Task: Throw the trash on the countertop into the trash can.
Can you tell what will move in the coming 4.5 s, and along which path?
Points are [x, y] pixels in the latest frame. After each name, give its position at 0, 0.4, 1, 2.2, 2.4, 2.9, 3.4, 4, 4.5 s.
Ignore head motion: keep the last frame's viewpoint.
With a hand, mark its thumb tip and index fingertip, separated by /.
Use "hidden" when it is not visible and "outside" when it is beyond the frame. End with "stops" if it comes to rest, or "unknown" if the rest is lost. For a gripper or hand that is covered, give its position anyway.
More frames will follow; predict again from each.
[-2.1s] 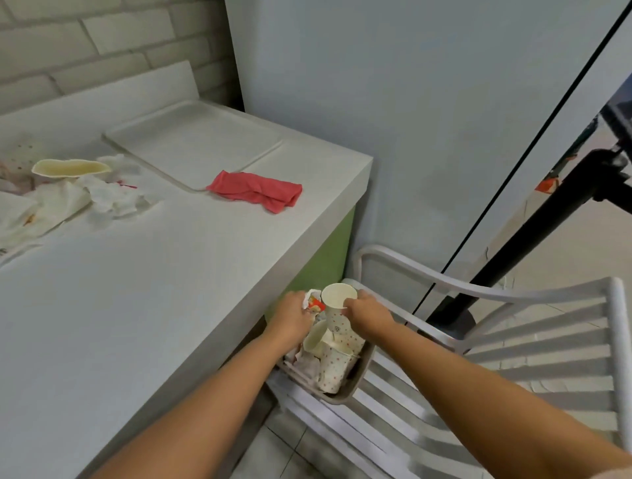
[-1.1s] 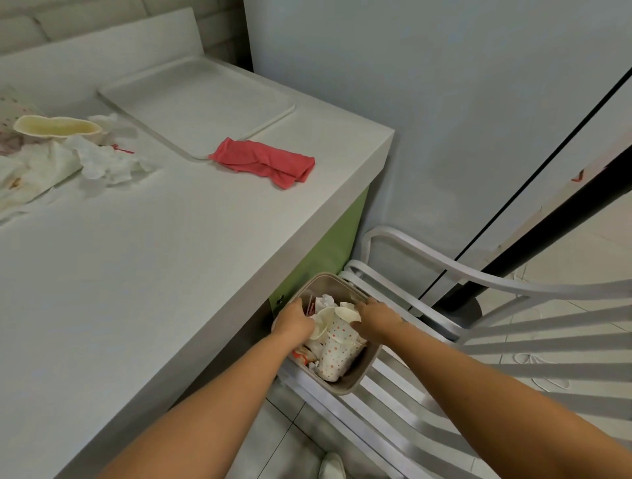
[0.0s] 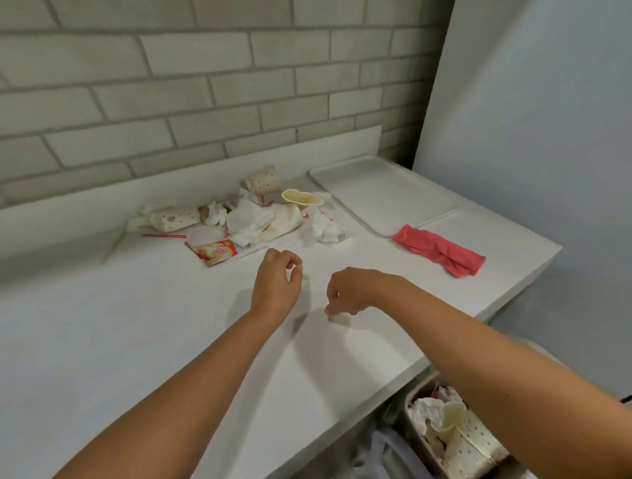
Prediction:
polka-dot paper cup: [175, 218] [175, 218] [175, 218] [100, 204] [86, 228] [65, 240] [64, 246] [78, 235] [164, 218]
small crumpled white tissue: [144, 217] [144, 217] [144, 217] [144, 217] [144, 217] [144, 217] [123, 214] [127, 197] [207, 182]
left hand: [295, 263]/[300, 261] [182, 260]/[184, 256] [124, 232]/[129, 228] [71, 187]/[113, 202] [82, 208]/[90, 210] [70, 221]/[67, 225] [68, 228]/[64, 232] [78, 218]/[82, 223] [168, 209]/[165, 208]
right hand: [326, 309]/[341, 312] [228, 287]/[235, 280] [176, 228]/[179, 230] [104, 186]/[105, 184] [94, 203]/[95, 206] [174, 219]/[166, 208] [119, 207]/[130, 211] [139, 196]/[142, 196] [222, 188]/[221, 182]

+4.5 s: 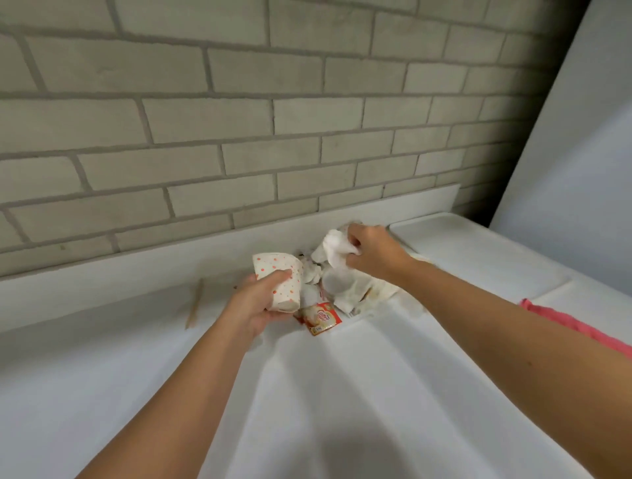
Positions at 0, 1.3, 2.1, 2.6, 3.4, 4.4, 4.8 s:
polka-dot paper cup: [279, 281] outside outside outside outside outside hidden
small crumpled white tissue: [337, 247] outside outside stops
left hand: [292, 274]/[286, 271] outside outside outside outside [580, 394]/[586, 402] [375, 353]/[383, 353]
right hand: [349, 254]/[354, 249] outside outside outside outside [594, 435]/outside [420, 383]/[421, 379]

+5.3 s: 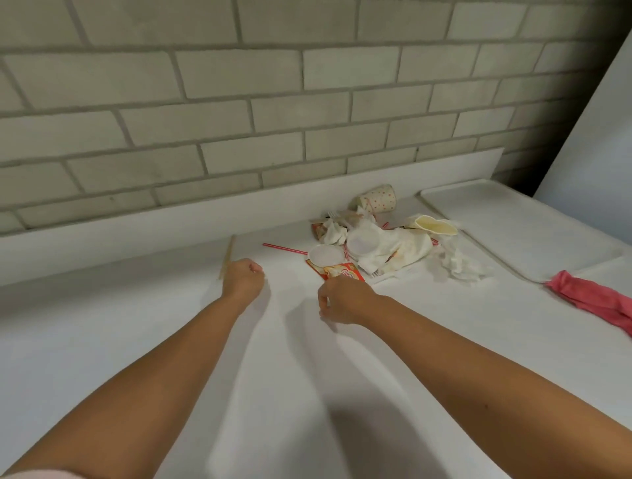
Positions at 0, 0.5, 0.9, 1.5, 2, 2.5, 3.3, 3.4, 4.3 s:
wooden stir sticks: [228, 255] [230, 246] [243, 245] [245, 240] [260, 233] [257, 237] [267, 236] [270, 233] hidden
red straw: [284, 249] [284, 249] [272, 253] [273, 251] [264, 262] [261, 267] [271, 265] [274, 264] [422, 307]
orange creamer packet: [343, 272] [343, 272] [343, 272] [343, 272] [344, 278] [333, 257] [324, 269] [324, 268] [475, 319]
orange creamer packet: [317, 269] [317, 269] [317, 269] [317, 269] [317, 269] [317, 269] [332, 279] [330, 279] [326, 271]
left hand: [254, 274]/[263, 276] [232, 256]/[223, 265] [233, 262]/[233, 252] [246, 253]/[248, 262] [265, 242]/[268, 256] [261, 247]/[264, 262] [270, 244]/[275, 261] [273, 243]/[278, 259] [436, 303]/[449, 313]
right hand: [321, 308]/[324, 304] [300, 251]/[295, 244] [294, 261]/[290, 253] [287, 262]/[286, 257] [336, 278]/[347, 256] [326, 255]/[338, 251] [315, 272]/[329, 239] [317, 272]/[327, 243] [470, 307]/[462, 289]

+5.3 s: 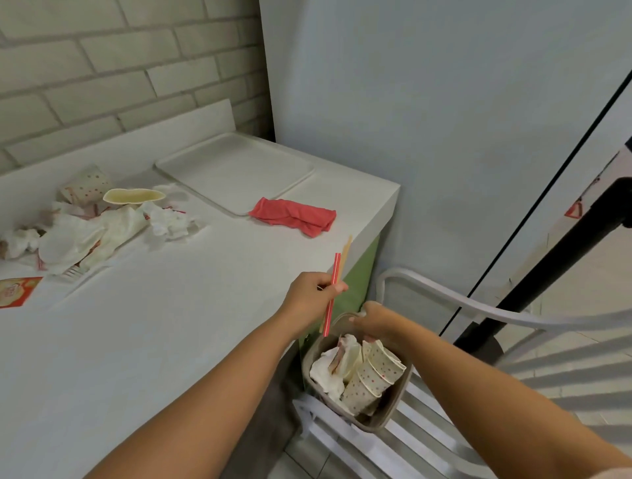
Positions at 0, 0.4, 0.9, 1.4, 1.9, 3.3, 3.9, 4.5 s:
wooden stir sticks: [344, 257] [357, 266] [360, 316] hidden hidden hidden hidden hidden
red straw: [332, 294] [343, 303] [357, 322] hidden hidden hidden hidden hidden
large crumpled white tissue: [171, 222] [171, 222] [171, 222] [171, 222] [171, 222] [121, 235] [86, 239] [90, 233]
white tissue strip: [168, 190] [168, 190] [168, 190] [168, 190] [168, 190] [168, 190] [168, 190] [171, 207]
flattened polka-dot paper cup: [133, 197] [133, 197] [133, 197] [133, 197] [133, 197] [133, 197] [133, 197] [139, 213]
left hand: [345, 282]/[344, 290] [353, 293]/[355, 298] [349, 293]/[342, 280] [323, 291]/[326, 281] [247, 277]/[254, 273] [145, 247]/[134, 229] [72, 219]/[76, 242] [83, 220]/[91, 238]
right hand: [348, 322]/[359, 323] [346, 286]/[338, 276] [361, 306]/[361, 313] [352, 330]/[347, 326] [278, 301]/[295, 302] [111, 249]/[104, 243] [177, 194]/[149, 170] [177, 207]/[170, 205]

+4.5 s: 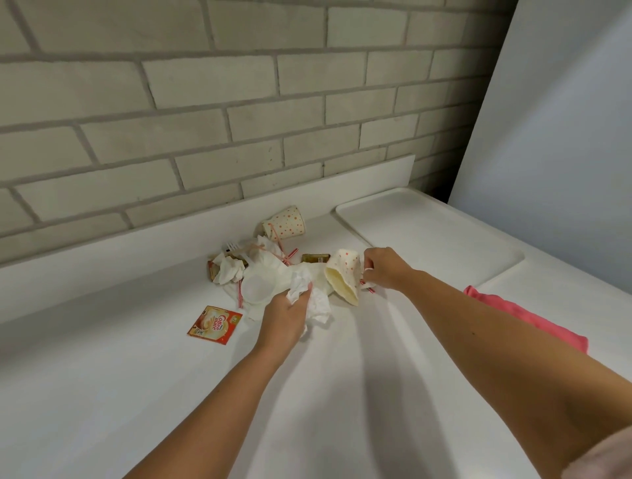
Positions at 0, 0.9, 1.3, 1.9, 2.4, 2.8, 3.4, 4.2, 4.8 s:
large crumpled white tissue: [312, 295] [476, 338] outside outside outside outside outside stops
white tissue strip: [366, 272] [515, 272] outside hidden hidden hidden hidden hidden hidden
flattened polka-dot paper cup: [344, 275] [363, 320] [363, 320] [363, 320] [363, 320] [363, 320] [363, 320] [363, 320] [346, 318]
left hand: [308, 279]/[313, 302] [468, 314]/[472, 337] [630, 425]/outside outside/[625, 453] outside outside [622, 447]/outside [374, 331]/[381, 337] [303, 329]/[314, 315]
right hand: [371, 273]/[371, 272] [525, 289]/[516, 281] outside/[622, 403] outside outside outside outside [388, 366]/[384, 305] [343, 343]/[343, 291]

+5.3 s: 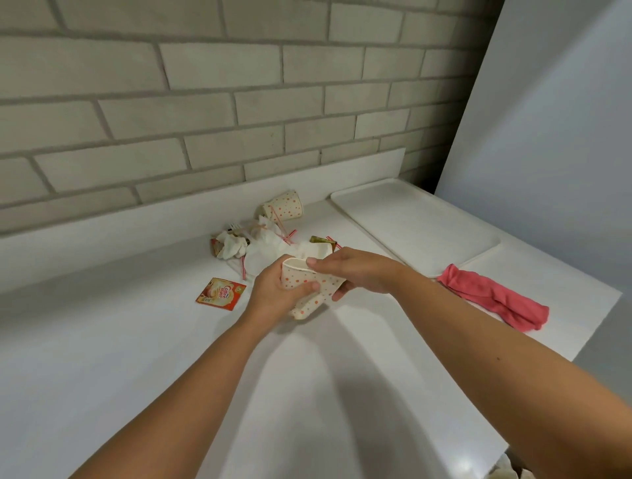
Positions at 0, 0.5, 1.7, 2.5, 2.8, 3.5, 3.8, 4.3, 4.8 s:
flattened polka-dot paper cup: [310, 286] [284, 282] [399, 294] outside [625, 455] [541, 461] [552, 468] [555, 478] outside
white paper napkin: [314, 251] [314, 254] [450, 272] outside outside outside outside stops
left hand: [320, 282]/[307, 264] [285, 265]/[269, 253] [390, 261]/[382, 265] [620, 379]/[613, 386] [609, 425]/[608, 432] [543, 466]/[522, 446] outside/[540, 449] [549, 461]/[536, 427] [590, 385]/[588, 395]
right hand: [306, 260]/[305, 283] [321, 254]/[328, 253] [460, 259]/[455, 245] outside outside/[628, 383] outside/[577, 466] outside/[563, 459] [601, 462]/[577, 435] [584, 380]/[574, 385]

